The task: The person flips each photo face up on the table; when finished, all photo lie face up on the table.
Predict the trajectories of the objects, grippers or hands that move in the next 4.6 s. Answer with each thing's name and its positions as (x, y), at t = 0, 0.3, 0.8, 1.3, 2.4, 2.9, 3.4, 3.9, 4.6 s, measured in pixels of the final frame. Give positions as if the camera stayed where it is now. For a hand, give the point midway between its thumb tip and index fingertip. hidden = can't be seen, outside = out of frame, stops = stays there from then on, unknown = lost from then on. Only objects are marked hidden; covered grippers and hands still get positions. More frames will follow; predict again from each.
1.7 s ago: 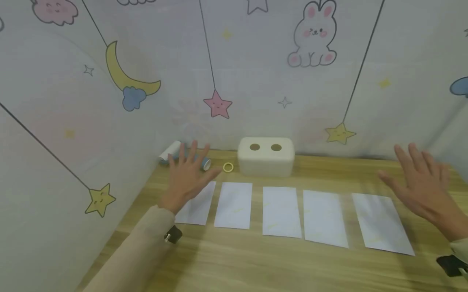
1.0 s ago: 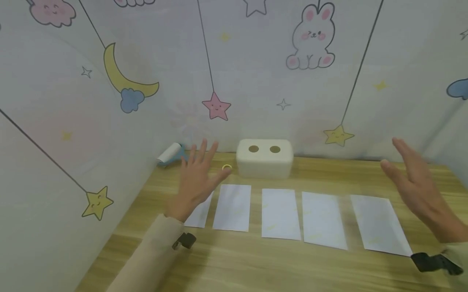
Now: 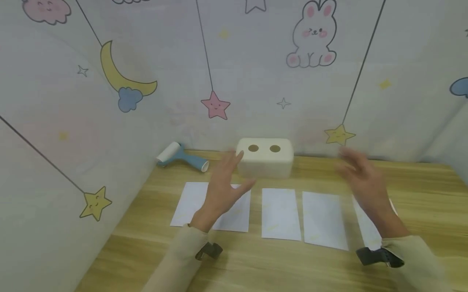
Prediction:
left hand: (244, 166) (249, 171) (254, 180) (256, 185) (275, 186) (297, 188) (328, 200) (344, 208) (367, 232)
right hand: (333, 158) (319, 160) (307, 168) (298, 176) (310, 178) (338, 181) (366, 186) (378, 194) (380, 203)

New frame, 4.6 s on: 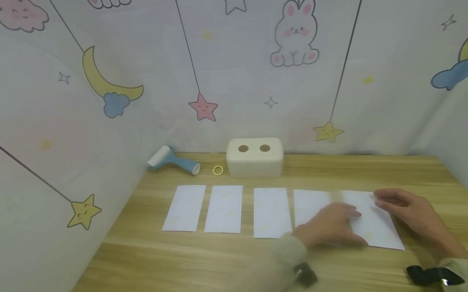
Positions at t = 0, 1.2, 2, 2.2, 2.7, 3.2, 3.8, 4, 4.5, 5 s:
sunset landscape photo: (372, 219) (372, 214) (367, 206) (368, 207) (373, 205) (365, 202) (358, 199) (357, 198) (359, 197) (361, 190)
left hand: (356, 226) (354, 228) (353, 216) (355, 222) (356, 213) (356, 202) (355, 195) (353, 193) (352, 194) (340, 190)
right hand: (369, 197) (374, 198) (381, 209) (382, 207) (384, 197) (370, 194) (356, 191) (354, 191) (354, 193) (365, 188)

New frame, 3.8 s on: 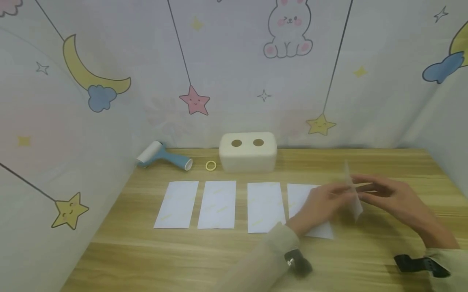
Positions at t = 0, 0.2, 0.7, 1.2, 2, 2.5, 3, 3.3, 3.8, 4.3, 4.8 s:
sunset landscape photo: (353, 193) (352, 192) (353, 190) (354, 184) (357, 183) (357, 190) (356, 199) (355, 202) (357, 203) stops
left hand: (347, 188) (346, 187) (345, 188) (333, 184) (332, 185) (333, 189) (331, 201) stops
right hand: (349, 185) (347, 185) (347, 186) (357, 182) (365, 179) (365, 185) (360, 193) (360, 196) (360, 197) (362, 198) (363, 194)

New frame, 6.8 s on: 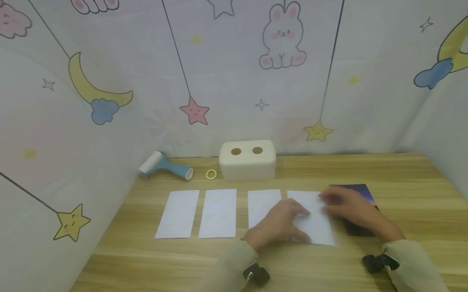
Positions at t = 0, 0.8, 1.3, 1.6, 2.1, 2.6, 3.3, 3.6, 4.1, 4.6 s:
photo of people on a street: (311, 217) (311, 214) (308, 208) (308, 208) (303, 211) (304, 208) (301, 201) (304, 198) (305, 195) (305, 189)
left hand: (303, 225) (304, 225) (302, 219) (303, 219) (304, 210) (302, 199) (298, 191) (298, 189) (294, 190) (288, 188)
right hand: (315, 201) (316, 202) (318, 205) (319, 206) (316, 200) (309, 194) (303, 189) (300, 191) (301, 191) (308, 187)

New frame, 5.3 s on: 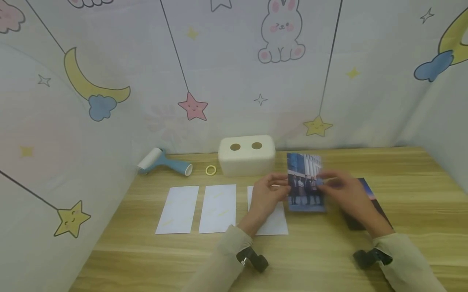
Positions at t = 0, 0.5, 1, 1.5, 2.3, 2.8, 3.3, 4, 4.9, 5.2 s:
photo of people on a street: (306, 182) (308, 189) (309, 195) (310, 198) (312, 201) stops
left hand: (284, 183) (286, 187) (287, 196) (288, 199) (290, 202) (290, 202) (288, 199) (268, 200) (260, 217) (260, 220)
right hand: (313, 179) (315, 183) (316, 190) (316, 194) (316, 197) (317, 199) (316, 196) (291, 196) (278, 200) (278, 201)

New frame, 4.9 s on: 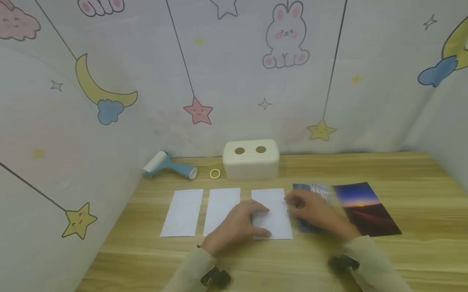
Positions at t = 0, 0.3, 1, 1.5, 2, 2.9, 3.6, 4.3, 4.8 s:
pale photo with dark details: (271, 213) (271, 213) (272, 211) (270, 208) (269, 211) (265, 207) (269, 197) stops
left hand: (264, 221) (265, 224) (264, 222) (262, 219) (264, 218) (263, 204) (263, 199) (259, 193) (259, 196)
right hand: (282, 204) (283, 204) (284, 206) (282, 209) (280, 202) (269, 202) stops

